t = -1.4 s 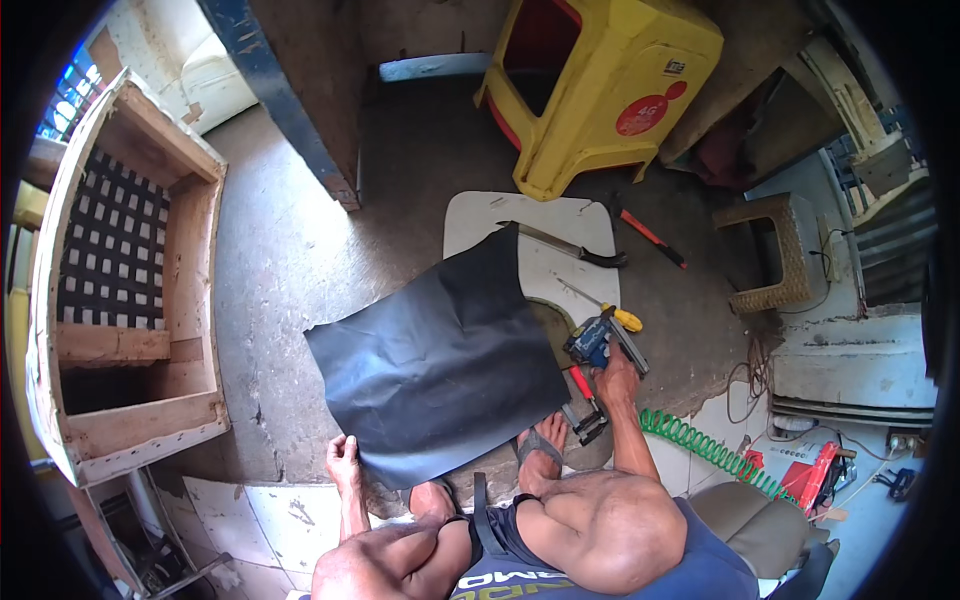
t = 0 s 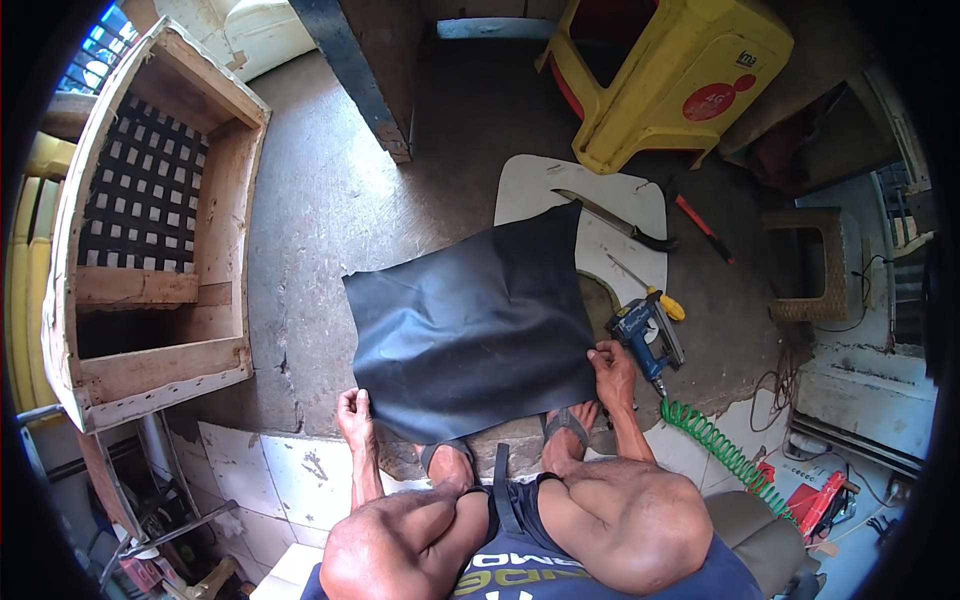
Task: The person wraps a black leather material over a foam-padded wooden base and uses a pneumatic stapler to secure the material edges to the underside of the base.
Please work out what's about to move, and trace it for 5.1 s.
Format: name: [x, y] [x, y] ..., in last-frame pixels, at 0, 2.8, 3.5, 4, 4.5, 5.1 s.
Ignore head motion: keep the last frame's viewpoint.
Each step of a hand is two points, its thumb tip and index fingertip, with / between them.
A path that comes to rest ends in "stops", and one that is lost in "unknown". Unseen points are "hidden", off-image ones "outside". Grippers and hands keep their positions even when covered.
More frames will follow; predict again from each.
black leather sheet: [471, 327] [471, 327] [475, 325] [469, 321] [460, 294] [465, 255]
left hand: [367, 393]/[359, 390] [378, 414]/[376, 414] [369, 404]/[365, 400] [371, 397]/[369, 396] [336, 358]/[341, 359] [368, 245]/[356, 217]
right hand: [589, 356]/[597, 344] [598, 366]/[597, 359] [594, 365]/[593, 358] [586, 357]/[591, 349] [601, 283]/[595, 287] [586, 254]/[586, 254]

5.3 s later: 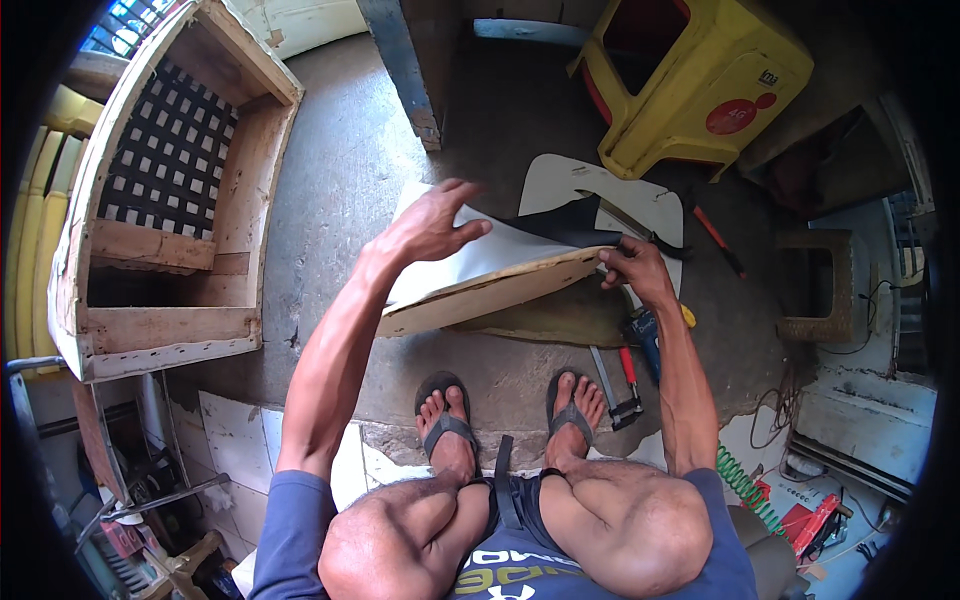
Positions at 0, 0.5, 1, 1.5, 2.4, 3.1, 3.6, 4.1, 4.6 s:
black leather sheet: [495, 243] [511, 252] [524, 236] [486, 248] [472, 252] [484, 255] [487, 277] stops
foam-padded wooden base: [492, 291] [504, 306] [491, 288] [498, 289] [476, 296] [498, 303] [497, 322] [489, 314] [483, 330]
blue pneumatic stapler: [642, 331] [642, 331] [642, 331] [642, 331] [642, 331] [642, 331] [665, 323] [652, 311] [517, 327]
left hand: [485, 221]/[481, 188] [520, 243]/[530, 233] [439, 261]/[445, 248] [423, 295]/[438, 271] [415, 294]/[433, 272] [497, 288]/[496, 269] [479, 309]/[475, 297] [467, 303]/[461, 291] [472, 311]/[475, 293]
right hand: [601, 252]/[600, 252] [606, 284]/[604, 279] [602, 265]/[601, 260] [605, 262]/[606, 255] [534, 271]/[514, 258] [541, 299]/[512, 283] [634, 334]/[657, 306] [639, 334]/[655, 312] [517, 352]/[522, 326]

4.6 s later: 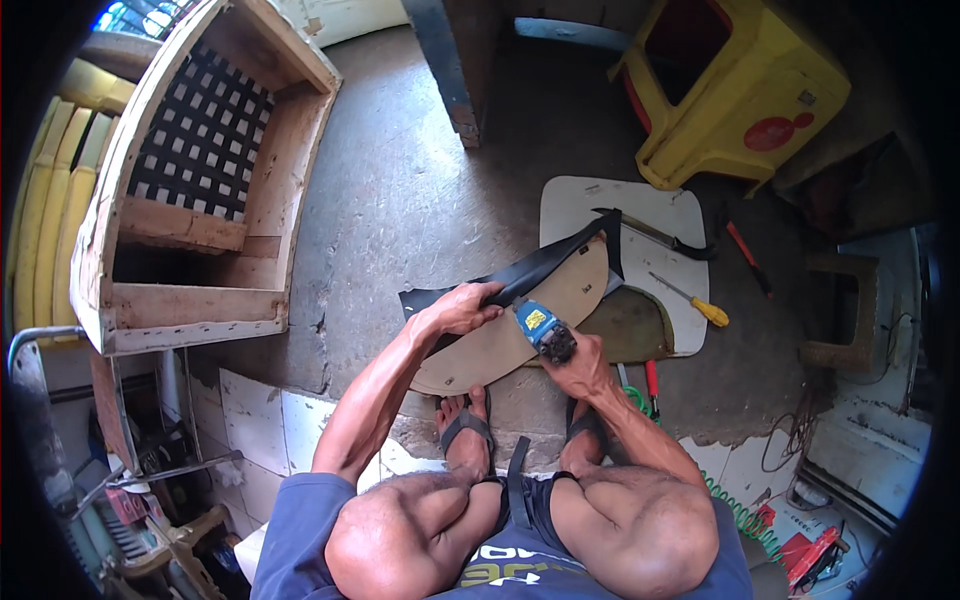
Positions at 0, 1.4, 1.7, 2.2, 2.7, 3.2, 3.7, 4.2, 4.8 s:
black leather sheet: [513, 279] [510, 283] [513, 306] [532, 327] [526, 294] [536, 309] [522, 333] [515, 396] [522, 402]
foam-padded wooden base: [510, 330] [516, 326] hidden hidden hidden hidden hidden [486, 372] [445, 360]
blue pneumatic stapler: [545, 331] [554, 349] [671, 375] [690, 389] stops
left hand: [500, 311]/[504, 292] [496, 326]/[502, 311] [517, 365]/[532, 331] [466, 359]/[433, 334] [425, 296]/[410, 300] [432, 302]/[422, 312] [419, 323]/[411, 330] [408, 368]/[407, 366] [533, 365]/[504, 362]
right hand: [542, 355]/[549, 330] [560, 367]/[565, 343] [658, 389]/[679, 365] [621, 349]/[646, 337] [628, 295]/[636, 297] [640, 341]/[644, 341] [535, 299]/[552, 262] [511, 374]/[536, 371] [524, 340]/[542, 358]

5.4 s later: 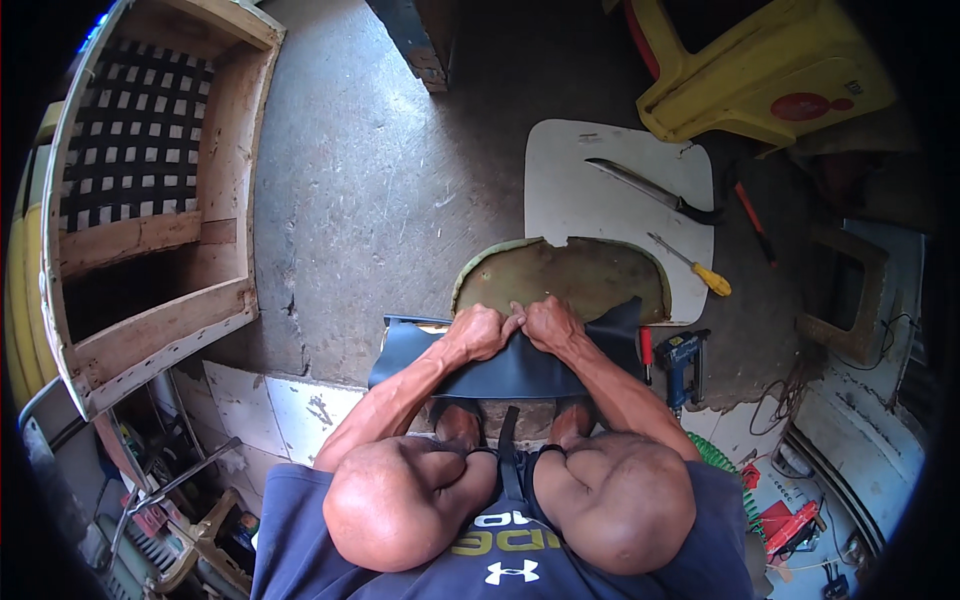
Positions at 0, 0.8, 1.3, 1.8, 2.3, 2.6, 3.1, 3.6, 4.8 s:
black leather sheet: [510, 367] [505, 304] [513, 322] [516, 318] [521, 327] [520, 323] [531, 322] [524, 323] [529, 342]
foam-padded wooden base: [432, 327] hidden hidden [528, 285] [526, 298] [514, 277] [516, 272] [527, 273] [544, 298]
left hand: [526, 317]/[494, 333] [516, 276]/[506, 240] [493, 339]/[503, 301] [490, 303]/[509, 281] [495, 328]/[503, 317] [494, 324]/[500, 313] [515, 317]/[503, 295] [504, 287]/[502, 263] [530, 292]/[523, 273]
right hand: [515, 309]/[535, 321] [545, 310]/[535, 256] [555, 339]/[544, 299] [574, 307]/[561, 288] [569, 329]/[557, 314] [560, 330]/[557, 311] [564, 290]/[569, 267] [552, 287]/[555, 270] [557, 278]/[561, 273]

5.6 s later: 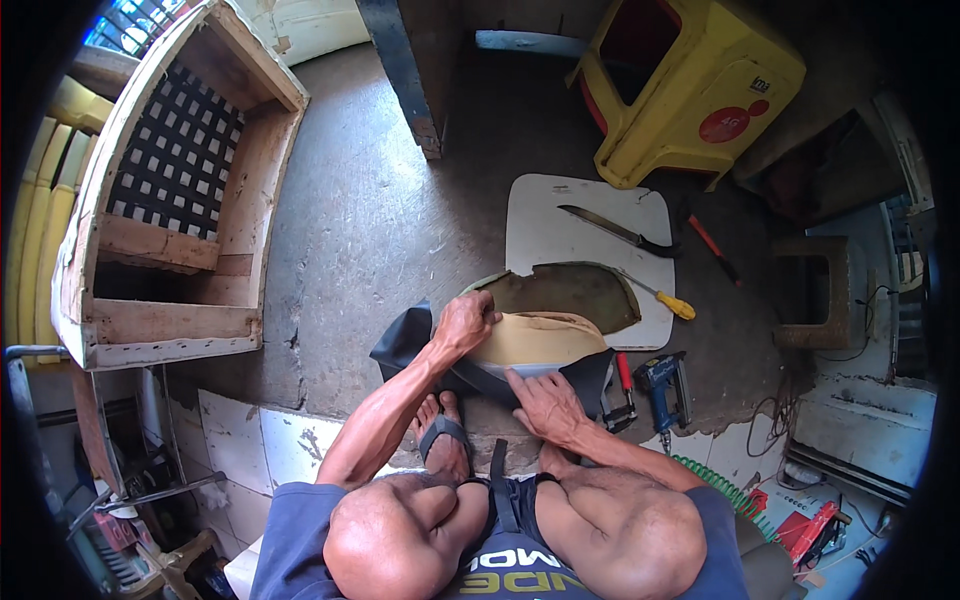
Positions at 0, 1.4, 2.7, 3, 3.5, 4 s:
black leather sheet: [495, 381] [481, 326] [500, 412] [501, 410] [495, 413] [513, 410]
foam-padded wooden base: [528, 340] hidden [496, 344] [497, 346] [497, 349] [510, 345]
left hand: [499, 315]/[487, 312] [415, 286]/[410, 274] [475, 328]/[470, 317] [477, 318]/[469, 317] stops
right hand: [513, 413]/[514, 378] [515, 277]/[521, 262] [515, 323]/[517, 308] [518, 319]/[527, 314] [522, 305]/[532, 299] [570, 352]/[580, 334]

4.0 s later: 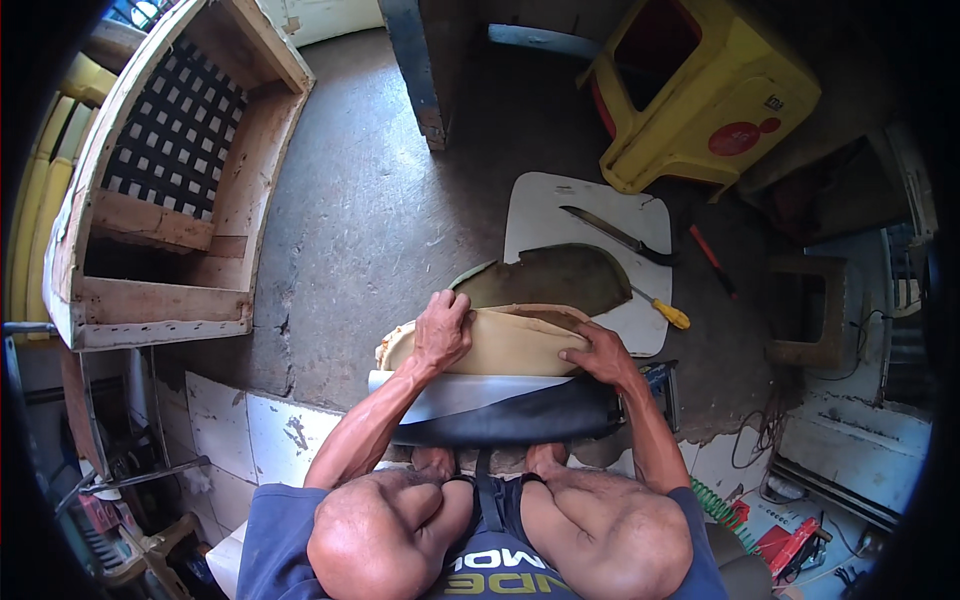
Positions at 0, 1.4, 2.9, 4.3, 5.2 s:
foam-padded wooden base: [502, 343] [499, 347] [479, 355] stops
left hand: [470, 315]/[463, 310] [544, 310]/[533, 306] [555, 326]/[549, 321] [430, 325]/[410, 333] [433, 300]/[441, 317]
right hand: [562, 354]/[574, 337] [576, 310]/[589, 312] [574, 314]/[573, 324] [564, 307]/[574, 322] [563, 303]/[569, 318]

